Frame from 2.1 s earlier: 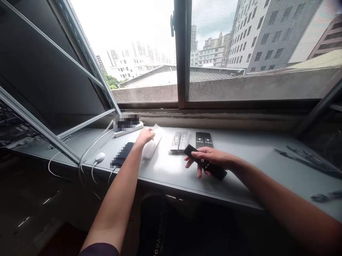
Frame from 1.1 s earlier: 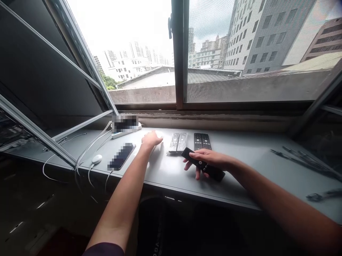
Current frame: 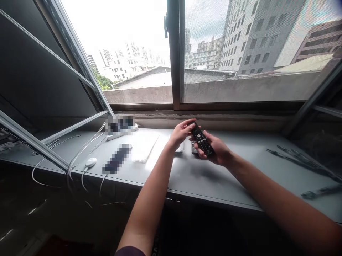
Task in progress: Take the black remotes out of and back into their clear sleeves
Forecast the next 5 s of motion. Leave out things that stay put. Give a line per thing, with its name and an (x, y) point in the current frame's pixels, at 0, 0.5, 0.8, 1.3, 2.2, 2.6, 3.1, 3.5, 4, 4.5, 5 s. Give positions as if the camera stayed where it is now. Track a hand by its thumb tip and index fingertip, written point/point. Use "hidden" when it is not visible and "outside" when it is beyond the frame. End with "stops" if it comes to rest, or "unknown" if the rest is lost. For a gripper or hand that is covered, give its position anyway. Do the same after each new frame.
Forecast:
left hand: (197, 125)/(198, 122) (174, 124)/(177, 125) (176, 126)/(181, 129) (173, 126)/(178, 130) (175, 126)/(180, 130) (175, 126)/(180, 131) (176, 127)/(180, 131) (176, 127)/(180, 132) (176, 127)/(180, 132) (177, 127)/(181, 132) (171, 124)/(175, 131)
right hand: (203, 131)/(192, 138) (197, 137)/(194, 139) (200, 135)/(193, 136) (199, 134)/(190, 136) (198, 137)/(196, 138) (201, 132)/(196, 136) (201, 133)/(192, 135) (199, 135)/(192, 135) (201, 132)/(195, 133) stops

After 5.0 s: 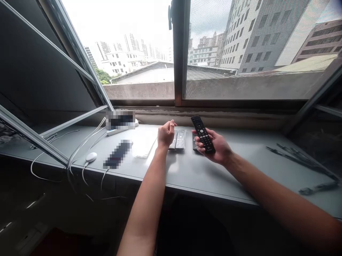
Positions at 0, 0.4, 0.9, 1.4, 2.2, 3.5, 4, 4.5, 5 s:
black remote control: (203, 134) (199, 133) (195, 133) (193, 136) (178, 138) (184, 138) (186, 139) stops
left hand: (173, 121)/(177, 128) (179, 125)/(182, 131) (178, 124)/(181, 131) (180, 123)/(183, 124) (182, 125)/(181, 123) (182, 137)/(186, 136) (182, 136)/(185, 135) (173, 131)/(169, 130) (166, 129)/(160, 130)
right hand: (204, 129)/(196, 130) (203, 130)/(197, 130) (196, 137)/(197, 131) (195, 134)/(194, 129) (186, 156)/(177, 148) (190, 149)/(182, 147) (190, 152)/(184, 148) (189, 151)/(183, 145) (190, 151)/(184, 144)

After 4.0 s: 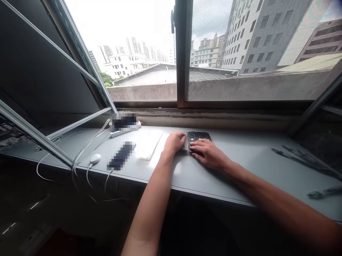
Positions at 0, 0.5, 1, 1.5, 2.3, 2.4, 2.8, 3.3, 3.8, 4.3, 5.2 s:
clear plastic sleeve: (154, 144) (154, 144) (154, 144) (153, 146) (164, 125) (174, 125) (197, 132) (180, 128) (192, 136) (185, 130) (177, 130)
left hand: (185, 137)/(188, 136) (176, 132)/(172, 131) (169, 131)/(163, 131) (168, 136)/(157, 136) (176, 126)/(168, 117) (179, 125)/(176, 119) (190, 131)/(191, 124) (168, 121)/(168, 116) (194, 130)/(198, 130) (184, 123)/(187, 123) (172, 122)/(180, 119)
right hand: (193, 153)/(187, 150) (193, 152)/(187, 146) (193, 153)/(187, 145) (193, 153)/(187, 146) (193, 151)/(188, 144) (194, 149)/(190, 142) (191, 149)/(192, 138) (196, 143)/(198, 143) (202, 140)/(196, 136) (200, 140)/(193, 132) (194, 147)/(186, 142)

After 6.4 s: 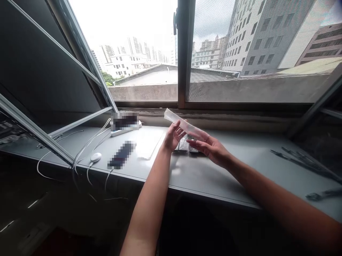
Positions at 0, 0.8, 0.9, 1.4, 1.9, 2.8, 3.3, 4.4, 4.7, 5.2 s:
clear plastic sleeve: (186, 126) (177, 129) (177, 129) (175, 131) (179, 132) (183, 133) (182, 132) (179, 133) (181, 131) (172, 130)
left hand: (180, 121)/(182, 120) (176, 125)/(174, 122) (176, 125)/(173, 122) (174, 125)/(173, 122) (178, 127)/(180, 124) (190, 128)/(190, 130) (186, 124)/(187, 127) (186, 127)/(185, 128) (188, 126)/(188, 128) (178, 125)/(177, 126)
right hand: (197, 142)/(192, 130) (192, 153)/(185, 139) (192, 154)/(185, 140) (190, 156)/(184, 143) (190, 157)/(183, 142) (189, 157)/(186, 137) (189, 158)/(186, 137) (190, 157)/(184, 138) (190, 155)/(185, 138) (192, 152)/(186, 138)

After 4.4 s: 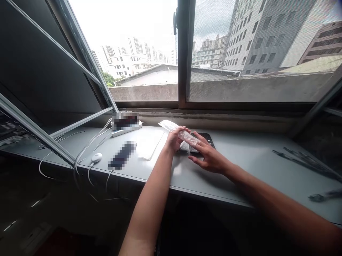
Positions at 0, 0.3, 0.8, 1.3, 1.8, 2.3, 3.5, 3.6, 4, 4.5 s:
clear plastic sleeve: (180, 133) (181, 131) (173, 130) (171, 132) (172, 132) (171, 133) (151, 142) stops
left hand: (186, 127)/(185, 128) (188, 126)/(188, 128) (178, 125)/(177, 126) (172, 123)/(171, 125) (172, 123)/(171, 125) (171, 124)/(171, 125) (152, 139)/(150, 139) (152, 140)/(150, 140) (154, 139)/(150, 136) (154, 134)/(150, 132)
right hand: (190, 157)/(184, 139) (191, 156)/(185, 138) (192, 152)/(187, 138) (188, 161)/(181, 151) (190, 159)/(184, 149) (189, 158)/(183, 149) (188, 159)/(183, 150) (188, 159)/(182, 150) (188, 159)/(182, 150) (186, 160)/(180, 153)

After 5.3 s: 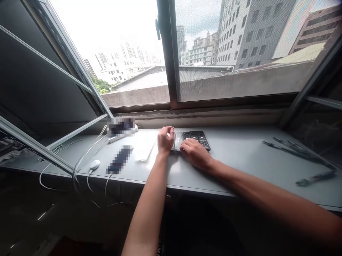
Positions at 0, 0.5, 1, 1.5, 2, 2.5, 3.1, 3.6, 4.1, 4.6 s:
black remote control: (178, 141) (179, 141) (177, 135) (180, 137) (175, 135) (181, 145) (183, 148) (183, 149) (182, 148) (185, 150)
clear plastic sleeve: (178, 142) (179, 142) (176, 135) (180, 137) (177, 138) (183, 147) (184, 150) (183, 148) (179, 144) (180, 142)
left hand: (174, 130)/(175, 130) (176, 132)/(177, 131) (172, 126)/(170, 123) (173, 127)/(169, 126) (167, 126)/(163, 126) (173, 127)/(173, 130) (175, 127)/(180, 130) (173, 126)/(178, 129) (171, 126)/(177, 128) (176, 127)/(181, 132)
right hand: (182, 148)/(181, 153) (186, 148)/(185, 148) (185, 151)/(185, 148) (189, 136)/(184, 137) (198, 131)/(189, 150) (181, 150)/(181, 152) (179, 153)/(181, 158) (179, 152)/(182, 156) (180, 154)/(181, 157) (180, 153)/(180, 154)

